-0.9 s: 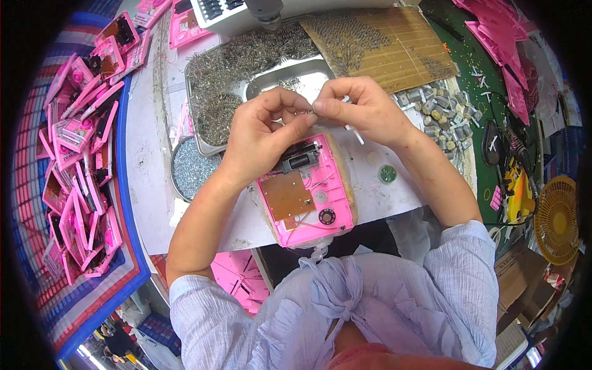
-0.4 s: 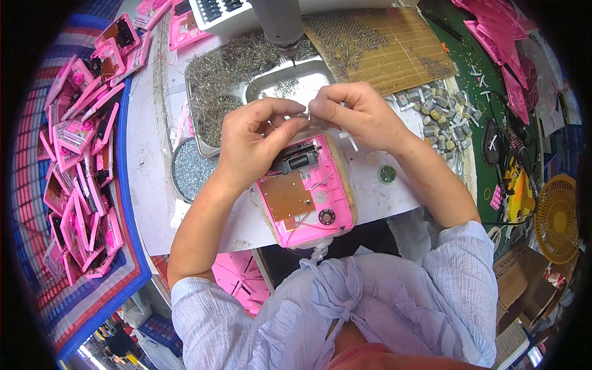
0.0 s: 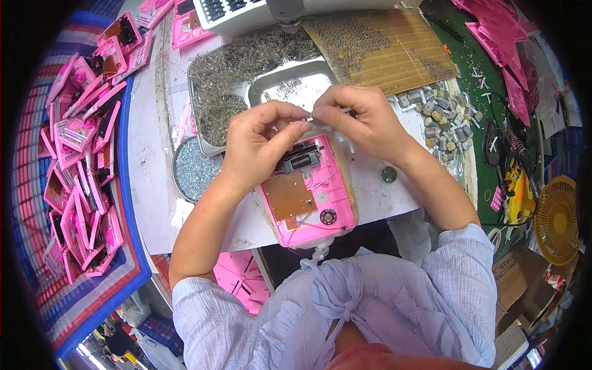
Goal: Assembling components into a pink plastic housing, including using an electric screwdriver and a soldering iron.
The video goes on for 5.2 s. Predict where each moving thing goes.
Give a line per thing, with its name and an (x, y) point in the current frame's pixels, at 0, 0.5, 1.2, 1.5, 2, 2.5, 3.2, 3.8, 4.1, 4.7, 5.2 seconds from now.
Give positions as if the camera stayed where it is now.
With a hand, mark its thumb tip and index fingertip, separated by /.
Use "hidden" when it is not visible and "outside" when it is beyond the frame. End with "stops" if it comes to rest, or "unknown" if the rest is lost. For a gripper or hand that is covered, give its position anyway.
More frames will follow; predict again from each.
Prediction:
small metal springs: (310, 118) (316, 124) (311, 123) (312, 123) (311, 132) (315, 137) (311, 131) (312, 134) (312, 134) (316, 135) (312, 142)
white plastic shaft: (348, 142) hidden hidden hidden (360, 150) (363, 152) (356, 157) (354, 160) (357, 165) (352, 169) (360, 164)
left hand: (305, 126)/(303, 120) (304, 125)/(311, 132) (303, 126)/(307, 134) (304, 130)/(307, 129) (304, 141)/(302, 130) (305, 147)/(304, 137) (303, 141)/(302, 135) (304, 143)/(300, 135) (301, 146)/(297, 139) (301, 140)/(304, 141) (303, 149)/(298, 142)
right hand: (316, 114)/(314, 114) (321, 132)/(324, 122) (318, 119)/(321, 130) (317, 112)/(323, 130) (315, 119)/(320, 140) (320, 132)/(327, 144) (320, 121)/(321, 136) (324, 123)/(325, 136) (321, 117)/(327, 151) (327, 131)/(326, 134) (322, 121)/(325, 150)

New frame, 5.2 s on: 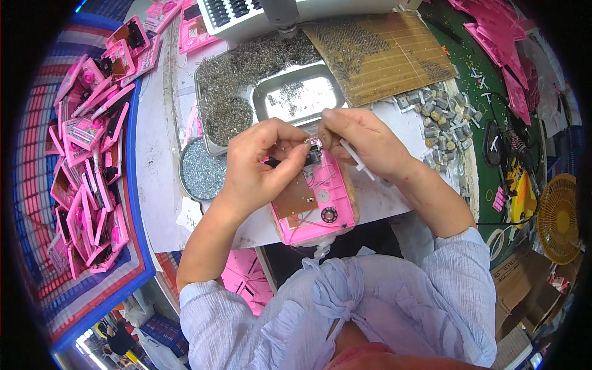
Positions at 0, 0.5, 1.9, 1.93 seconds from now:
left hand: (304, 148)/(299, 141) (300, 147)/(297, 141) (308, 159)/(303, 151) (309, 159)/(304, 150)
right hand: (321, 120)/(325, 148) (316, 127)/(318, 144) (312, 126)/(333, 161) (312, 125)/(333, 161)

